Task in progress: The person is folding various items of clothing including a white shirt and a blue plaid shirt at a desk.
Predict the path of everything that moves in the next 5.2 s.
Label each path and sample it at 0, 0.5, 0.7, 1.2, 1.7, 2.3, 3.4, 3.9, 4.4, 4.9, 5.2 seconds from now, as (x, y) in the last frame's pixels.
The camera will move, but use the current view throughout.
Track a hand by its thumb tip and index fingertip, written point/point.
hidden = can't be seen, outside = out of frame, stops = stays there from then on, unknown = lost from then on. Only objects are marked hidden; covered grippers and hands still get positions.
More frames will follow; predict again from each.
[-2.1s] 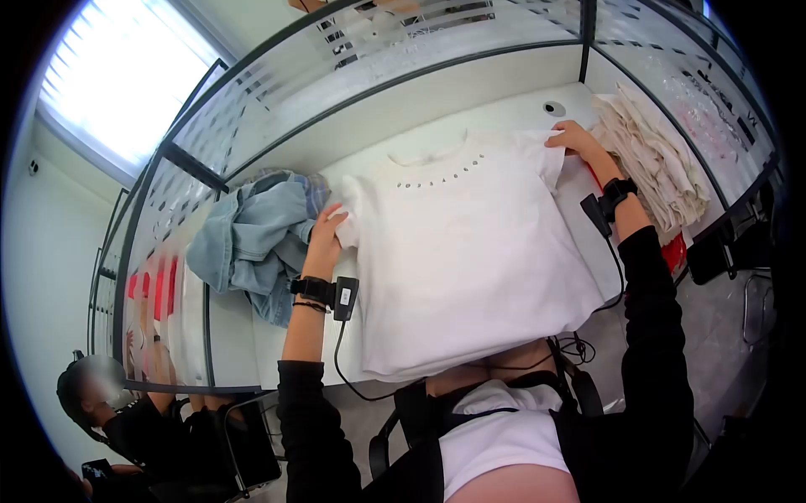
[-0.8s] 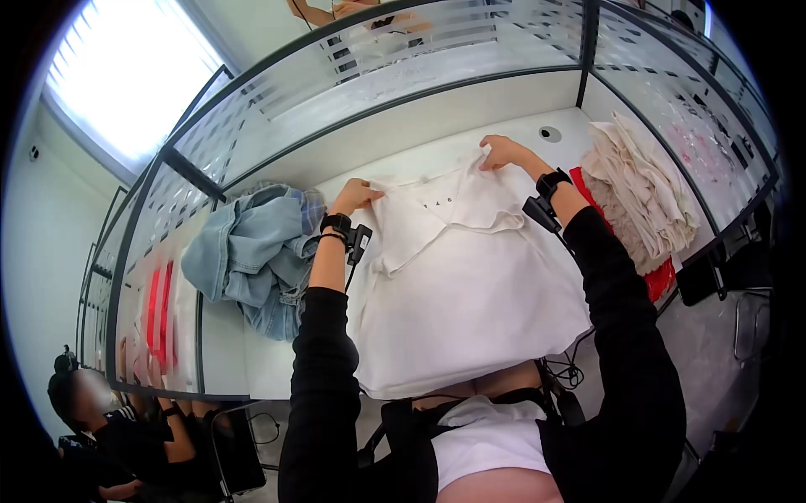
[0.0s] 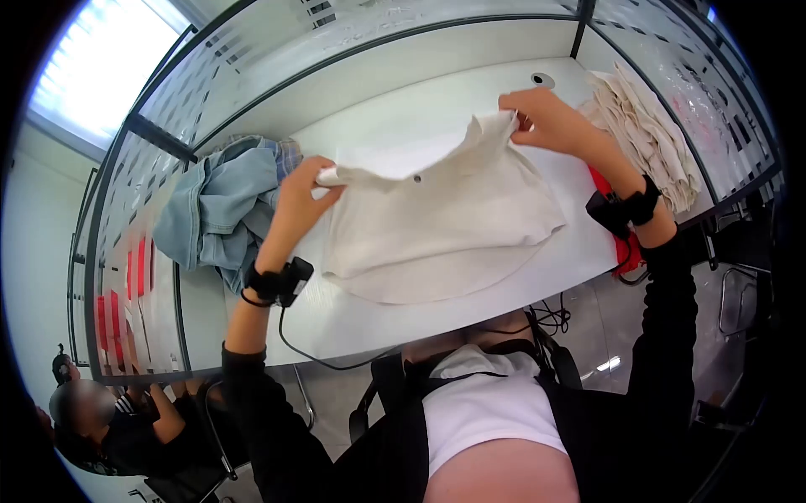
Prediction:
white T-shirt: (438, 216) (434, 219) (435, 219) (433, 219) (433, 218) (430, 222) (428, 222) (429, 230) (433, 225) (445, 231) (491, 229)
left hand: (341, 186)/(336, 169) (350, 283)/(353, 267) (340, 275)/(352, 261) (342, 262)/(351, 247) (353, 263)/(360, 248) (364, 276)/(362, 265) (342, 239)/(340, 229) (337, 267)/(323, 247) (334, 242)/(327, 217) (370, 224)/(370, 183) (521, 193)/(502, 145)
right hand: (515, 135)/(509, 119) (536, 250)/(531, 236) (532, 242)/(521, 234) (518, 232)/(506, 218) (510, 243)/(498, 218) (502, 257)/(504, 244) (512, 197)/(515, 189) (524, 247)/(524, 238) (484, 266)/(487, 257) (481, 260)/(474, 243) (539, 199)/(517, 196)

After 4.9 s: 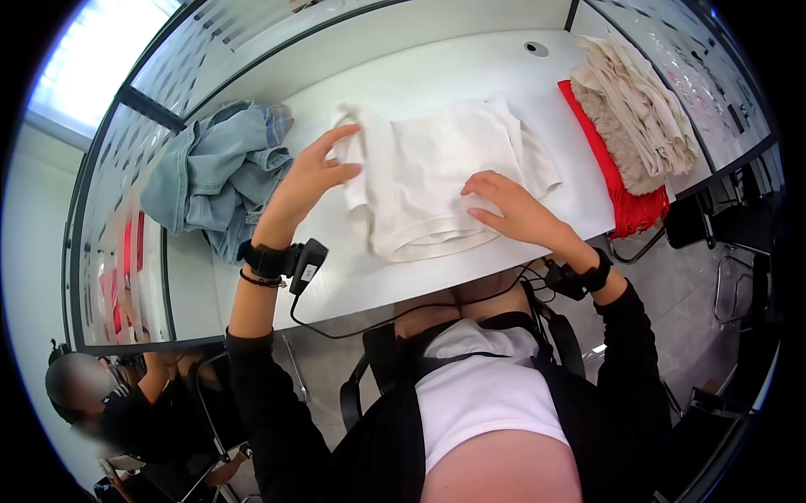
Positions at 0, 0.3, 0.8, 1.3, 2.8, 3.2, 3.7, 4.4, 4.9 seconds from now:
white T-shirt: (438, 179) (484, 178) (508, 157) (495, 149) (499, 167) (496, 169) (486, 168) (476, 179) (528, 141)
left hand: (359, 169)/(361, 131) (516, 137)/(496, 94) (501, 194)/(492, 146) (493, 199)/(489, 185) (470, 176)/(447, 127) (462, 148)/(462, 151) (462, 171)/(436, 125) (447, 191)/(435, 157) (491, 100)/(470, 60)
right hand: (477, 211)/(469, 194) (535, 147)/(512, 147) (524, 112)/(525, 90) (503, 102)/(505, 103) (524, 160)/(540, 119) (518, 141)/(524, 133) (518, 151)/(521, 117) (522, 180)/(515, 143) (597, 150)/(601, 129)

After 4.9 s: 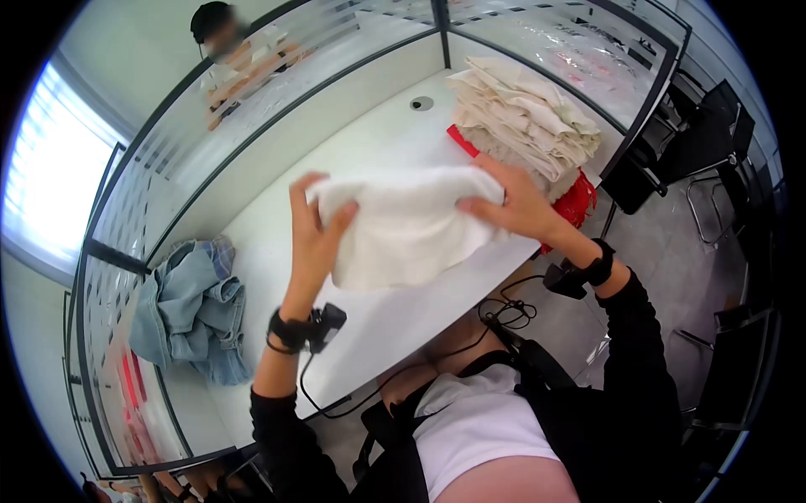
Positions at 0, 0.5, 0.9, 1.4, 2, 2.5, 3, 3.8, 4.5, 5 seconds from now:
white T-shirt: (405, 220) (525, 52) (531, 94) (530, 104) (517, 79) stops
light blue denim garment: (191, 312) (191, 312) (191, 312) (191, 312) (191, 312) (191, 312) (191, 312) (191, 312) (206, 269) (264, 249)
blue and yellow plaid shirt: (219, 253) (219, 253) (219, 253) (219, 253) (219, 253) (219, 253) (219, 253) (219, 253) (219, 253) (185, 296)
left hand: (355, 204)/(328, 175) (513, 17)/(513, 21) (513, 76)/(525, 66) (515, 101)/(525, 83) (504, 82)/(507, 66) (329, 169)/(329, 150) (238, 266)/(237, 261) (200, 297)/(201, 289) (203, 279)/(164, 261) (211, 300)/(182, 294)
right hand: (464, 203)/(466, 178) (588, 68)/(579, 61) (569, 109)/(574, 89) (528, 158)/(526, 107) (544, 106)/(539, 78) (493, 130)/(487, 109) (334, 253)/(333, 247) (298, 249)/(300, 252) (324, 228)/(320, 226) (312, 272)/(295, 233)

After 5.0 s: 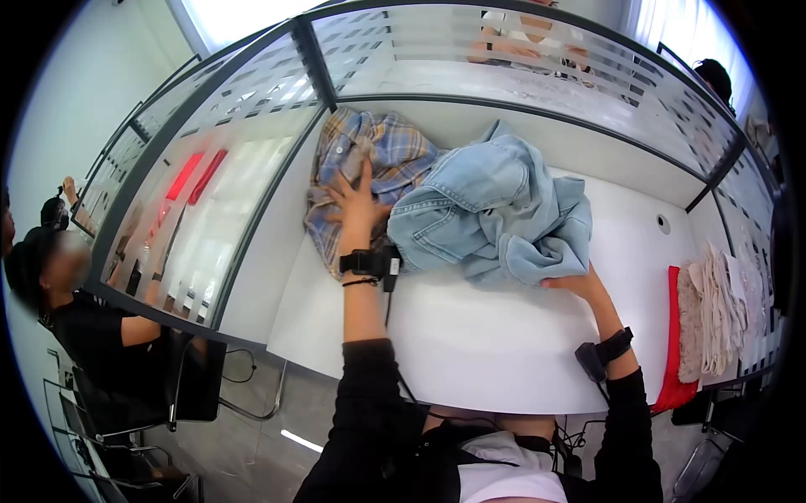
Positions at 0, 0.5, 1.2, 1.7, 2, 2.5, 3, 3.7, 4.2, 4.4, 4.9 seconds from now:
light blue denim garment: (494, 214) (441, 187) (348, 184) stops
blue and yellow plaid shirt: (365, 170) (297, 104) (469, 186) (482, 211) (505, 236) (518, 239) (531, 244) (527, 248) (518, 237) (520, 234) (530, 248)
left hand: (394, 201)/(367, 165) (295, 152)/(282, 156) (501, 220)/(504, 183) (503, 290)/(511, 255) (533, 314)/(539, 288) (521, 275)/(516, 268) (515, 274)/(514, 266) (512, 275)/(514, 268) (519, 274)/(518, 268) (517, 275)/(518, 269) (532, 319)/(532, 301)
right hand: (540, 285)/(549, 237) (469, 230)/(478, 192) (517, 269)/(512, 257) (551, 282)/(548, 246) (581, 302)/(585, 277) (584, 307)/(597, 280) (639, 314)/(651, 319) (638, 332)/(655, 329) (549, 312)/(542, 287) (571, 294)/(567, 280) (634, 296)/(648, 280)

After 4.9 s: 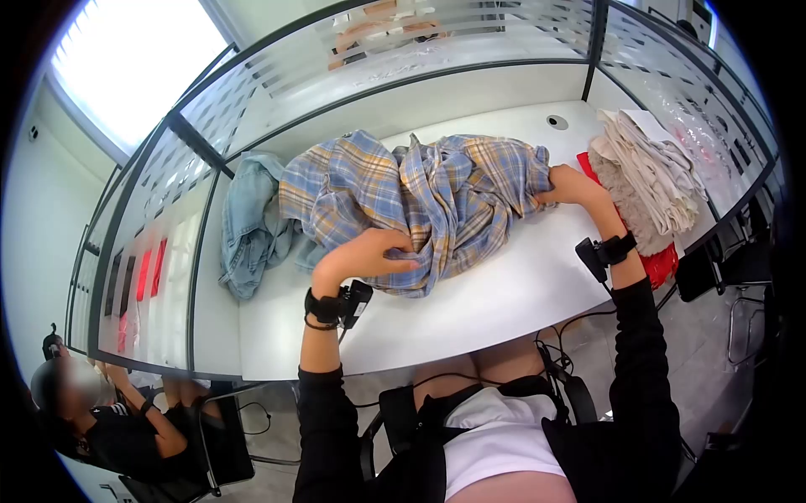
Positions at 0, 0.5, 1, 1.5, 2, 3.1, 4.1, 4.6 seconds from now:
blue and yellow plaid shirt: (409, 207) (403, 203) (397, 205) (398, 204) (402, 204) (405, 203) (403, 199) (397, 195)
left hand: (412, 264)/(410, 250) (317, 188)/(304, 181) (309, 211)/(290, 207) (313, 209)/(307, 191) (313, 205)/(312, 200) (319, 201)/(313, 198) (334, 199)/(312, 169) (313, 174)/(277, 148)
right hand: (539, 201)/(550, 180) (489, 186)/(485, 159) (438, 220)/(435, 206) stops

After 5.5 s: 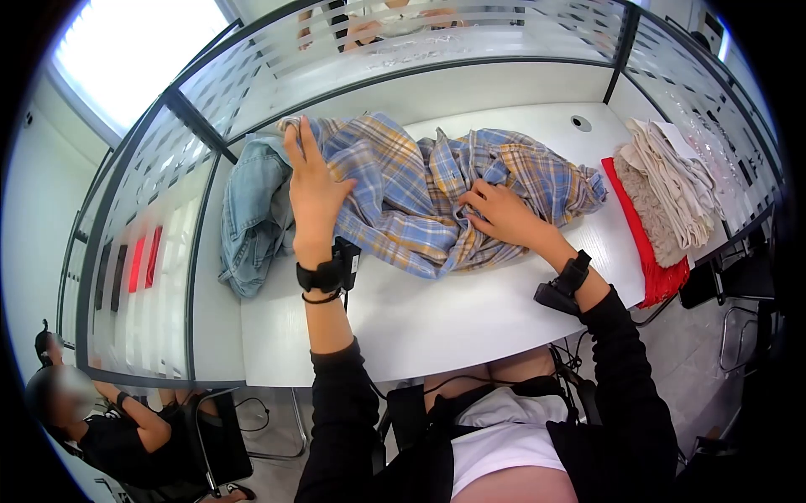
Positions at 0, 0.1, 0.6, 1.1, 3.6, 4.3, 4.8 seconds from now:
blue and yellow plaid shirt: (435, 191) (436, 192) (436, 197) (407, 214) hidden (458, 272) (458, 267)
left hand: (327, 173)/(307, 120) (322, 178)/(316, 128) (326, 179)/(326, 177) (239, 220)/(244, 184) unknown
right hand: (471, 218)/(465, 204) (471, 218)/(465, 204) (470, 218)/(466, 204) (494, 125)/(484, 120) unknown

